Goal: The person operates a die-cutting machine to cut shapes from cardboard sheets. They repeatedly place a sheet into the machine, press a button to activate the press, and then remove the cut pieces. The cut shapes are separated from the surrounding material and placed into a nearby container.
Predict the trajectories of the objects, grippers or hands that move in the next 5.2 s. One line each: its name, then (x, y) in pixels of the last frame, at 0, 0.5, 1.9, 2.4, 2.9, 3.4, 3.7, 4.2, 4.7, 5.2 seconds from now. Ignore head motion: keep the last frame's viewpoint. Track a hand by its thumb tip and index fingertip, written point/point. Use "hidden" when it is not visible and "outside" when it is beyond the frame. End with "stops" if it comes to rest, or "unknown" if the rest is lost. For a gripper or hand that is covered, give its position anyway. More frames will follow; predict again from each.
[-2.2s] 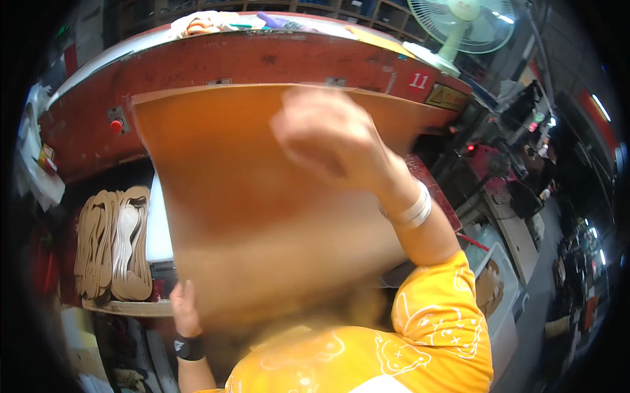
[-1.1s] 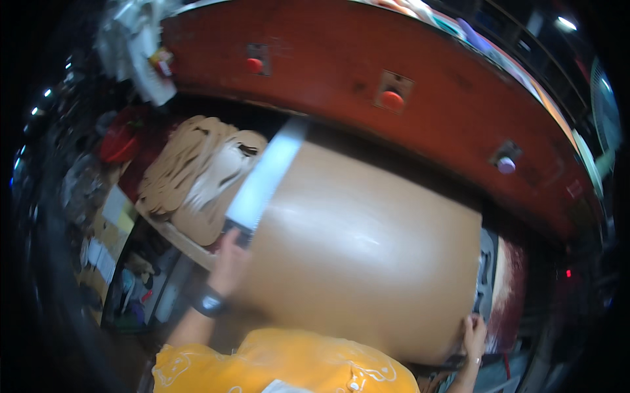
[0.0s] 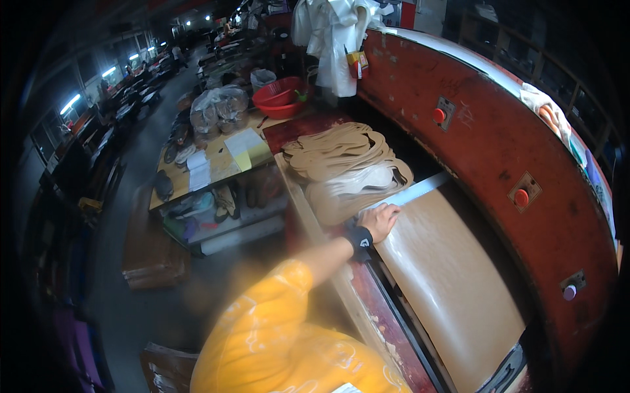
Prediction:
large brown sheet: (448, 280) (446, 283) (454, 285) (452, 283) (434, 293) (440, 335) (440, 335) (435, 325) (408, 315) (408, 315)
gray metal cutting die: (507, 371) (517, 365) (436, 215) (425, 208) (404, 231) hidden hidden hidden (381, 240) (422, 270)
white cutting board on dark mat: (411, 194) (411, 194) (411, 194) (411, 194) (378, 202) (354, 263) (354, 263) (347, 246) (349, 227) (363, 226)
left hand: (396, 218)/(398, 210) (391, 218)/(397, 217) (374, 237)/(382, 230) (377, 236)/(383, 227) (344, 271)/(349, 268) (340, 262)/(335, 259) (345, 256)/(333, 250) (340, 264)/(329, 259) (318, 297)/(308, 289) (311, 302)/(305, 296)
right hand: (496, 373)/(513, 366) outside/(515, 377) (409, 239)/(433, 223) (398, 226)/(422, 213) (537, 321)/(550, 337) (470, 351)/(485, 358) (360, 309)/(372, 309) (350, 320)/(362, 320) (351, 248)/(389, 233) (388, 289)/(416, 271)

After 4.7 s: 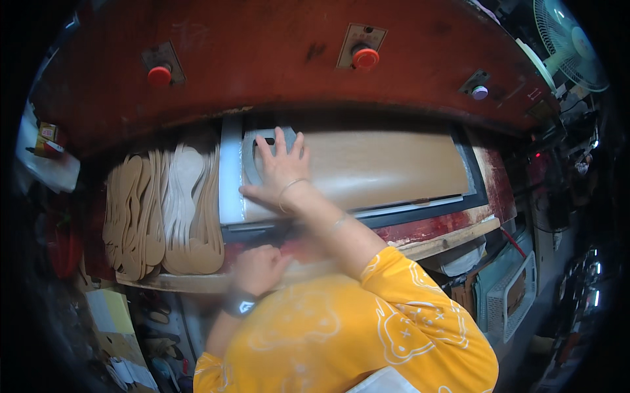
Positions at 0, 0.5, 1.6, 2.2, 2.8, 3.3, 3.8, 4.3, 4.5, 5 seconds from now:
large brown sheet: (359, 169) (359, 169) (359, 169) (359, 169) (359, 169) (359, 169) (382, 186) (450, 262) (450, 262) (400, 223)
gray metal cutting die: (266, 152) (331, 131) hidden hidden (320, 142) (375, 134) (377, 167) stops
white cutting board on dark mat: (231, 177) (236, 162) (227, 212) (222, 206) (230, 174) (234, 162) (232, 185) (237, 224) stops
left hand: (290, 257)/(276, 263) (295, 267)/(284, 270) (272, 245)/(263, 251) (274, 249)/(264, 259) (286, 258)/(271, 265) (287, 258)/(274, 264) (288, 258)/(281, 259) (274, 248)/(267, 252) (276, 250)/(267, 253) (276, 251)/(266, 259)
right hand: (251, 192)/(262, 139) (324, 177)/(324, 138) (447, 184)/(455, 171) (366, 269)/(368, 247) (307, 172)/(316, 127) (371, 169)/(372, 139) (482, 108)/(503, 114) (425, 196)/(428, 184) (379, 249)/(382, 232) (377, 259)/(384, 237)

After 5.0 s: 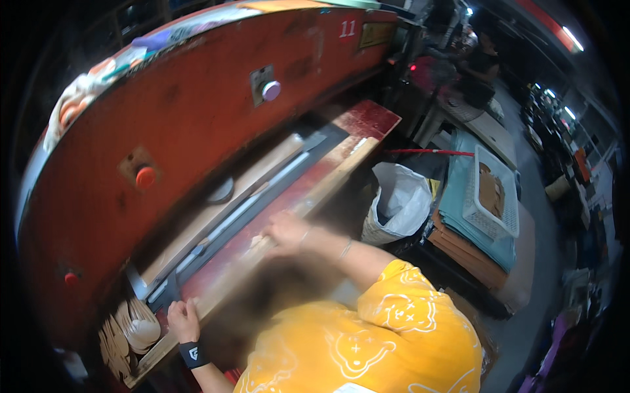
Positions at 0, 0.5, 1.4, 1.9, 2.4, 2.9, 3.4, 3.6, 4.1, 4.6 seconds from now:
large brown sheet: (222, 206) (217, 232) (248, 231) (268, 233) (264, 221) (250, 258) (255, 250) (263, 240) (264, 232) (259, 229)
gray metal cutting die: (222, 190) (220, 199) (356, 146) stops
bunch of brown sole-shaped cutouts: hidden hidden hidden (279, 222) (283, 224) (99, 167) (248, 310) (121, 210) (218, 327) (137, 274)
left hand: (187, 298)/(187, 310) (201, 333)/(199, 341) (154, 315)/(143, 307) (193, 352)/(171, 341) (303, 258)/(302, 222) (104, 164)/(101, 148) (253, 296)/(254, 266) (68, 203)/(75, 191) (245, 345)/(225, 309) (103, 281)/(98, 265)
right hand: (269, 256)/(268, 235) (219, 226)/(219, 182) (358, 161)/(356, 142) (378, 161)/(362, 167) (325, 228)/(303, 231) (325, 239)/(303, 245) (298, 265)/(279, 272) (294, 273)/(276, 277) (256, 323)/(244, 336) (261, 318)/(252, 318)

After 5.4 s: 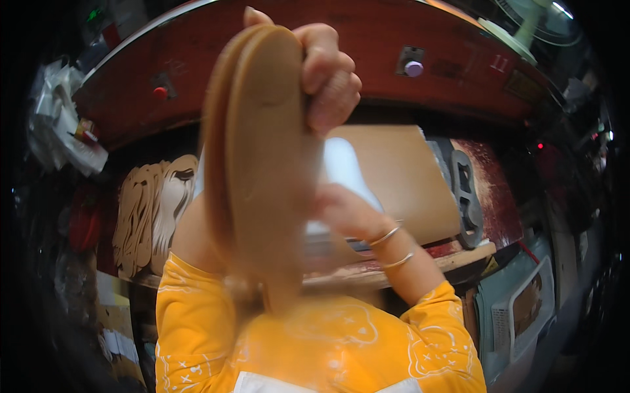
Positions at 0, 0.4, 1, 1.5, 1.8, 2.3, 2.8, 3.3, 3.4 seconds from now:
bunch of brown sole-shaped cutouts: (264, 157) (375, 144) (409, 244) (422, 227) (340, 169) (406, 234) (148, 200) (169, 216) (169, 216)
brown inner offcut pieces: hidden hidden hidden (491, 244) (535, 274) (542, 297) hidden hidden hidden
left hand: (228, 21)/(287, 86) (354, 154)/(368, 142) (401, 243)/(415, 224) (399, 210)/(403, 217) (336, 167)/(349, 171) (370, 254)/(387, 244) (152, 277)/(139, 257) (161, 276)/(159, 268) (175, 275)/(175, 268)
right hand: (317, 201)/(287, 188) (414, 170)/(399, 151) (454, 169)/(436, 183) (457, 247)/(443, 240) (553, 284)/(547, 273) (472, 228)/(438, 178) (130, 127)/(129, 103) (355, 206)/(356, 194) (385, 214)/(386, 204)

